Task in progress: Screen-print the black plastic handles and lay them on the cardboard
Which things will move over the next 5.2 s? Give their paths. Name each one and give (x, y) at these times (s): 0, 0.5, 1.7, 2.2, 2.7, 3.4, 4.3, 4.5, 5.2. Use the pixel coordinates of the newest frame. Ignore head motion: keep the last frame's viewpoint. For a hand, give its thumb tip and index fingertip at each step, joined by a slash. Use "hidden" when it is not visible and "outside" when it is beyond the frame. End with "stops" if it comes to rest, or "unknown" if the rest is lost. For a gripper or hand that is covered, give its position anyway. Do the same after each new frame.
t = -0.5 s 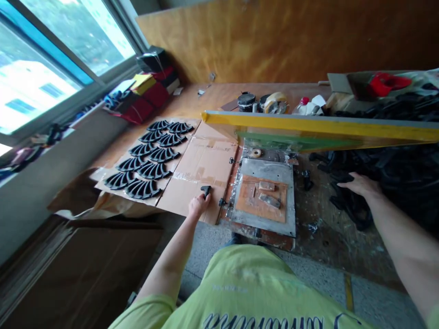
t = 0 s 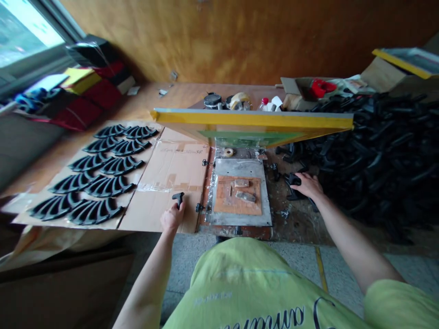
yellow-edged printing screen frame: (247, 133) (247, 133) (240, 190) (239, 188) (239, 188) (248, 161) (241, 129) (241, 129) (239, 191)
ink squeegee: hidden hidden (236, 162) (235, 183) (238, 199) (234, 140) stops
black plastic handle: (178, 199) (233, 190) hidden hidden hidden (243, 191) (184, 197) (184, 194) (179, 202)
black plastic handle: hidden hidden hidden hidden hidden hidden (291, 181) (267, 180) hidden
left hand: (185, 202)/(181, 209) (240, 203)/(234, 202) (195, 188)/(203, 186) (210, 201)/(210, 194) (210, 201)/(211, 196) (178, 151)/(197, 151) (194, 202)/(187, 208) (193, 195)/(182, 203) (205, 198)/(205, 190)
right hand: (293, 186)/(296, 175) (232, 198)/(235, 192) (276, 164)/(277, 158) (241, 186)/(239, 187) (245, 195)/(238, 196) (267, 166)/(269, 169) (301, 179)/(293, 174) (271, 185)/(268, 174) (265, 169)/(263, 161)

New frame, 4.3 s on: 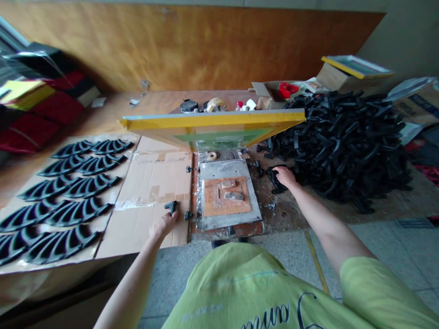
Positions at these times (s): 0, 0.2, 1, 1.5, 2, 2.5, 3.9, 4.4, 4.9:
yellow-edged printing screen frame: (216, 133) (216, 133) (226, 191) (226, 189) (227, 189) (229, 186) (242, 128) (237, 130) (229, 188)
ink squeegee: (212, 142) (212, 142) (212, 142) (222, 187) (224, 192) (221, 158) hidden hidden (219, 171)
black plastic handle: (272, 175) (251, 177) hidden hidden hidden hidden hidden hidden (156, 216)
black plastic handle: hidden hidden hidden hidden hidden hidden (267, 168) (222, 192) hidden
left hand: (181, 212)/(175, 219) (180, 205)/(169, 214) (192, 204)/(192, 197) (199, 207)/(196, 200) (199, 207)/(197, 200) (180, 192)/(188, 189) unknown
right hand: (280, 172)/(273, 169) (255, 181)/(251, 172) (247, 167)/(244, 160) (230, 188)/(226, 190) (231, 193)/(227, 195) (240, 151)/(239, 142) (266, 170)/(265, 164) (232, 194)/(224, 191) (229, 169)/(226, 154)

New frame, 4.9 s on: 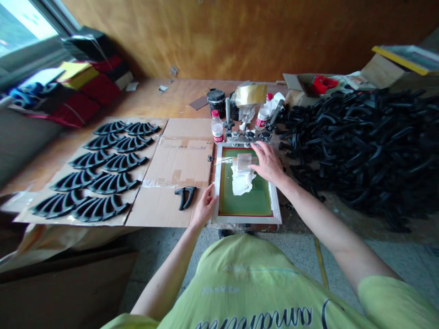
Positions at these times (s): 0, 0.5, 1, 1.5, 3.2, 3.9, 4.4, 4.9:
yellow-edged printing screen frame: (246, 182) (246, 181) (246, 182) (259, 125) (251, 176) (246, 181) (246, 181) (260, 139)
ink squeegee: (244, 163) (248, 191) (243, 168) hidden (247, 146) (248, 190) (245, 176) (248, 122)
black plastic handle: hidden hidden hidden (246, 184) (174, 200) stops
left hand: (218, 196)/(212, 187) (218, 196)/(216, 190) (218, 195)/(214, 187) (190, 128)/(210, 129) (203, 175)/(213, 175) (218, 196)/(216, 191) (218, 196)/(214, 189) (194, 133)/(211, 134)
right hand: (253, 163)/(252, 147) (253, 189)/(250, 193) (243, 176)/(238, 166) (256, 178)/(261, 178) unknown

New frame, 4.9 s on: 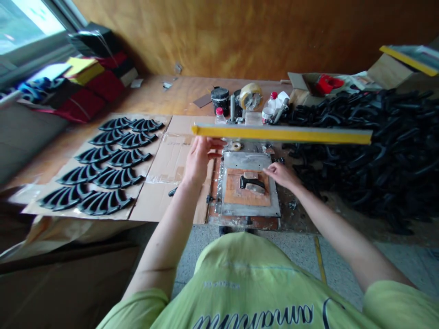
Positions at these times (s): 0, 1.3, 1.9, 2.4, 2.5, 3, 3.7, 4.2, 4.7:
yellow-edged printing screen frame: (264, 137) (260, 121) (252, 179) (248, 179) (248, 179) (248, 179) (273, 116) stops
ink squeegee: (254, 119) (254, 119) (254, 119) (251, 180) (253, 187) (251, 178) hidden hidden hidden
black plastic handle: hidden (268, 174) hidden hidden hidden hidden (249, 181) (176, 200) (163, 203)
right hand: (261, 175)/(267, 174) (278, 177)/(269, 170) (280, 166)/(276, 165) (254, 182)/(251, 185) (255, 186)/(253, 189) (250, 183)/(245, 180) (254, 182)/(258, 182) (292, 175)/(292, 171) (301, 174)/(301, 168)

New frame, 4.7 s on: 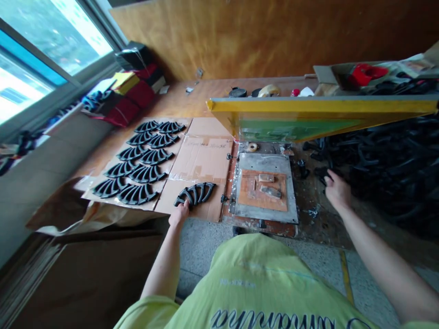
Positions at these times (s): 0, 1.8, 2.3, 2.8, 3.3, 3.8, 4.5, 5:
yellow-edged printing screen frame: (295, 121) (295, 121) (295, 121) (295, 121) (299, 120) (266, 183) (265, 183) (268, 184)
ink squeegee: hidden (271, 121) (271, 121) (271, 121) (269, 138) (266, 159) (266, 179) (274, 147)
black plastic handle: (209, 191) (203, 120) stops
black plastic handle: (202, 192) (198, 119) stops
black plastic handle: (196, 193) (192, 117) (192, 122) stops
black plastic handle: (190, 196) (186, 118) (188, 123) stops
black plastic handle: (182, 199) (184, 122) stops
black plastic handle: (322, 175) hidden (262, 187) (258, 182) (261, 185) hidden hidden hidden
left hand: (188, 200)/(185, 206) (204, 125)/(200, 124) (201, 133)/(197, 127) (198, 148)/(196, 147) (218, 117)/(231, 129) (235, 187)/(231, 179) (236, 188)/(234, 183) (231, 180)/(232, 176)

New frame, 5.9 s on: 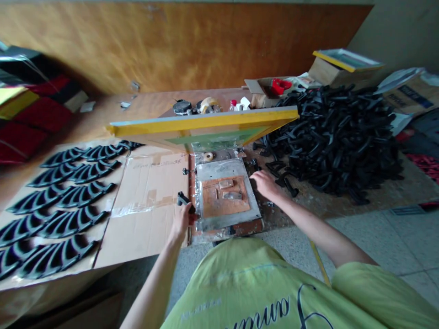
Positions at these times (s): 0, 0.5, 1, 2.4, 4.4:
yellow-edged printing screen frame: (209, 131) (209, 131) (222, 183) (222, 187) (222, 189)
black plastic handle: (185, 200) (160, 218) stops
black plastic handle: hidden (239, 186) hidden hidden (146, 219)
left hand: (190, 203)/(195, 214) (178, 192)/(177, 195) (165, 186)/(181, 188) (178, 190)/(187, 189) (176, 193)/(188, 193)
right hand: (256, 183)/(249, 183) (247, 185)/(240, 181) (244, 177)/(241, 179) (235, 146)/(236, 136) (249, 166)/(246, 171)

